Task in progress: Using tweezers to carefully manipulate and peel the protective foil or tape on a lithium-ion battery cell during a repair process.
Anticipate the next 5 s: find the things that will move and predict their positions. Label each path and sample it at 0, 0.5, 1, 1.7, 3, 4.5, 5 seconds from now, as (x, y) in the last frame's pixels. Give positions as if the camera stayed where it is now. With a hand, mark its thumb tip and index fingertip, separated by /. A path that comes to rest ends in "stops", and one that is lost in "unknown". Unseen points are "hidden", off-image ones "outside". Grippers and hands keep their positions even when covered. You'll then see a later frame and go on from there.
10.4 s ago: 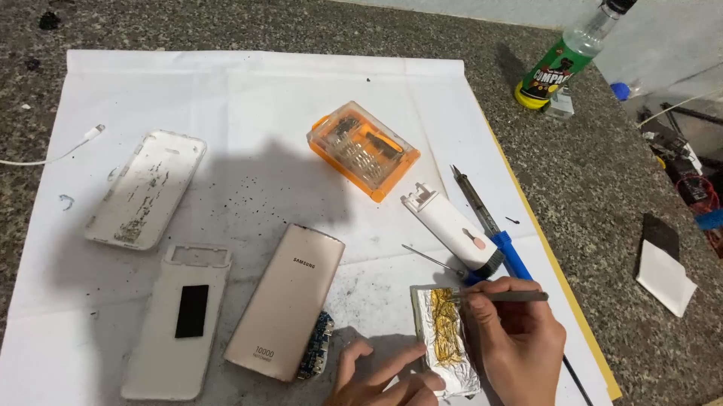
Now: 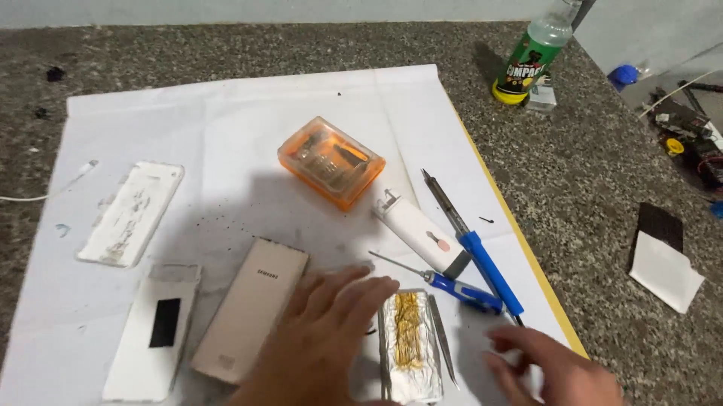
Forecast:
metal tweezers: (442, 336) (451, 316) (435, 288) (415, 301) (405, 304) (414, 314) (419, 318)
silver foil battery cell with yellow tape: (410, 345) (385, 315) (387, 322) (390, 328) (391, 332) stops
left hand: (407, 401)/(390, 285) (386, 311)/(384, 278) (374, 308)/(384, 283) (375, 321)/(379, 284) (368, 316)/(376, 283) stops
right hand: (490, 359)/(492, 330) (486, 356)/(474, 339) (466, 319)/(471, 315) (439, 338)/(449, 332) (436, 333)/(452, 333) (431, 342)/(450, 331) (434, 342)/(446, 333)

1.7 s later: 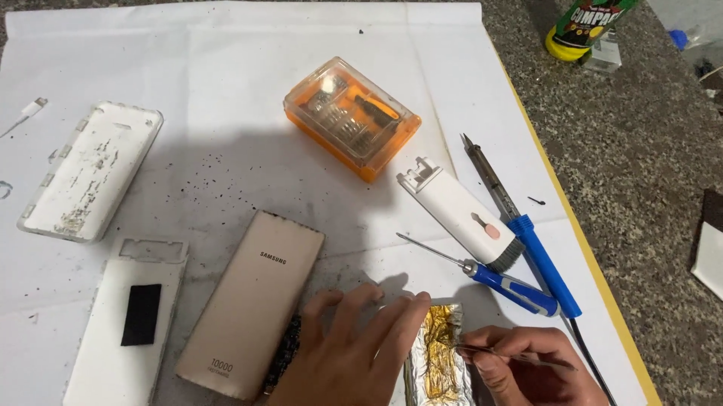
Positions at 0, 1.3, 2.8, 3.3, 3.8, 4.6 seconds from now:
metal tweezers: (514, 356) (515, 373) (515, 379) (513, 378) (508, 383) (509, 389)
left hand: (418, 351)/(421, 299) (405, 339)/(416, 297) (402, 341)/(413, 297) (404, 343)/(414, 298) (400, 335)/(412, 296) (395, 335)/(413, 297)
right hand: (482, 360)/(496, 354) (482, 356)/(505, 359) (472, 363)/(499, 355) (474, 362)/(489, 353) (469, 366)/(482, 361) (465, 375)/(482, 369)

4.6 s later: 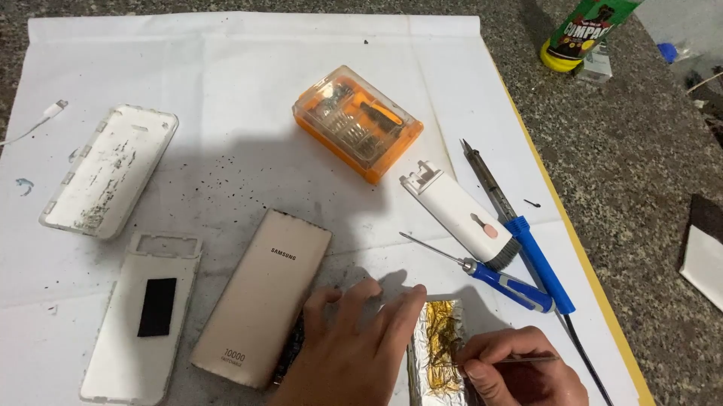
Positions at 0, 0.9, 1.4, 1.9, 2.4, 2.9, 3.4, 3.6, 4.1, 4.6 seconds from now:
metal tweezers: (506, 361) (511, 351) (512, 341) (510, 329) (501, 316) (501, 323) (504, 323) (506, 325) (504, 327) (511, 332)
left hand: (400, 326)/(416, 291) (404, 332)/(419, 292) (425, 352)/(424, 296) (443, 370)/(423, 293) (414, 334)/(422, 290) (408, 337)/(420, 294) (408, 336)/(422, 295) (407, 338)/(422, 295) (414, 350)/(421, 294) (396, 330)/(419, 296)
right hand: (465, 366)/(481, 360) (475, 345)/(485, 345) (480, 334)/(489, 333) (480, 328)/(489, 326) (472, 316)/(483, 313) (473, 321)/(486, 328) (475, 324)/(495, 327) (478, 324)/(496, 326) (474, 327)/(494, 333) (481, 328)/(501, 337)

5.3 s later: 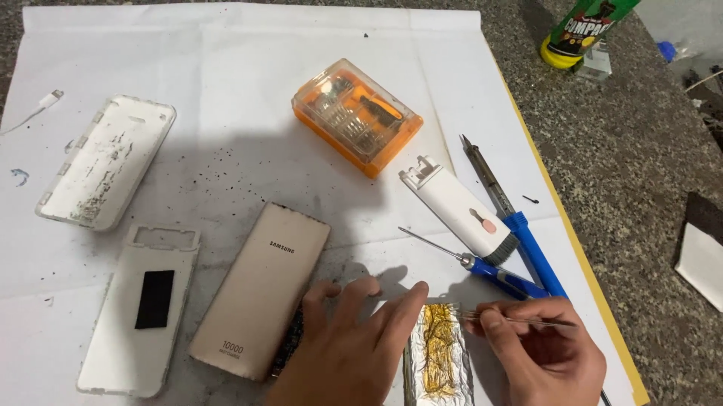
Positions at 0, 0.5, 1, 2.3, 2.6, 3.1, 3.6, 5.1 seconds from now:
metal tweezers: (517, 321) (518, 316) (525, 325) (520, 334) (528, 336) (524, 330) (524, 334) (502, 337)
left hand: (403, 330)/(420, 288) (398, 331)/(417, 287) (395, 324)/(418, 291) (435, 403)/(416, 293) outside/(420, 294) outside/(422, 294) (429, 392)/(420, 296) (416, 367)/(419, 293)
right hand: (490, 312)/(505, 318) (501, 310)/(509, 309) (493, 321)/(502, 322) (486, 316)/(496, 325) (492, 320)/(503, 328) (493, 326)/(504, 324) (491, 320)/(499, 327) (472, 338)/(486, 333)

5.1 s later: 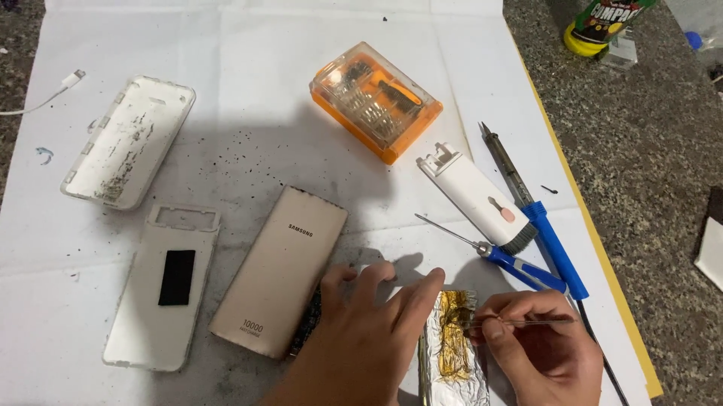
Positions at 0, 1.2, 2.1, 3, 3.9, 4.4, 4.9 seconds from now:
metal tweezers: (520, 323) (529, 332) (518, 381) (516, 390) (515, 392) (496, 391) (489, 392)
left hand: (434, 348)/(437, 277) (411, 328)/(436, 275) (442, 344)/(436, 274) (453, 366)/(438, 274) (458, 372)/(442, 275) (410, 320)/(438, 275) (416, 321)/(435, 276)
right hand: (489, 323)/(503, 318) (487, 318)/(508, 328) (472, 369)/(494, 368) (476, 381)/(474, 386) (472, 378)/(469, 385) (482, 391)/(480, 399) outside/(486, 403)

